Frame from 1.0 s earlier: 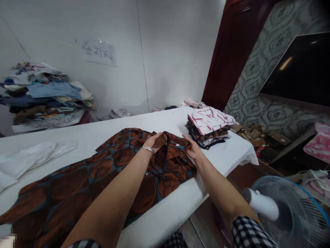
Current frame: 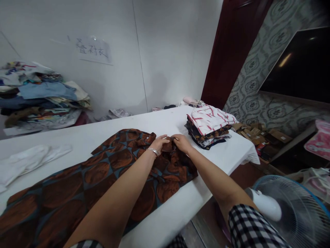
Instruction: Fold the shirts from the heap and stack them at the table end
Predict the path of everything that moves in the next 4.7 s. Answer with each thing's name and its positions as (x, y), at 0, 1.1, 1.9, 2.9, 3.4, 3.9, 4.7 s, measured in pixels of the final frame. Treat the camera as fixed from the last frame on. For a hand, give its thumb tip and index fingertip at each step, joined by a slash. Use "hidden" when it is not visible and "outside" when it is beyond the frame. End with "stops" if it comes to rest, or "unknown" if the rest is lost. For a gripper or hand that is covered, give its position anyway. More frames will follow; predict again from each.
brown and teal patterned shirt: (114, 175) (116, 174) (132, 164) (131, 172) (135, 172) (137, 174) (129, 185)
left hand: (170, 141)/(168, 136) (157, 141)/(157, 141) (170, 129)/(169, 126) (69, 229)/(70, 215) (59, 206)/(67, 202) outside outside
right hand: (174, 140)/(169, 139) (183, 142)/(184, 140) (188, 141)/(189, 134) (192, 147)/(192, 146) (198, 143)/(197, 146) (198, 144)/(197, 147) (201, 143)/(199, 146)

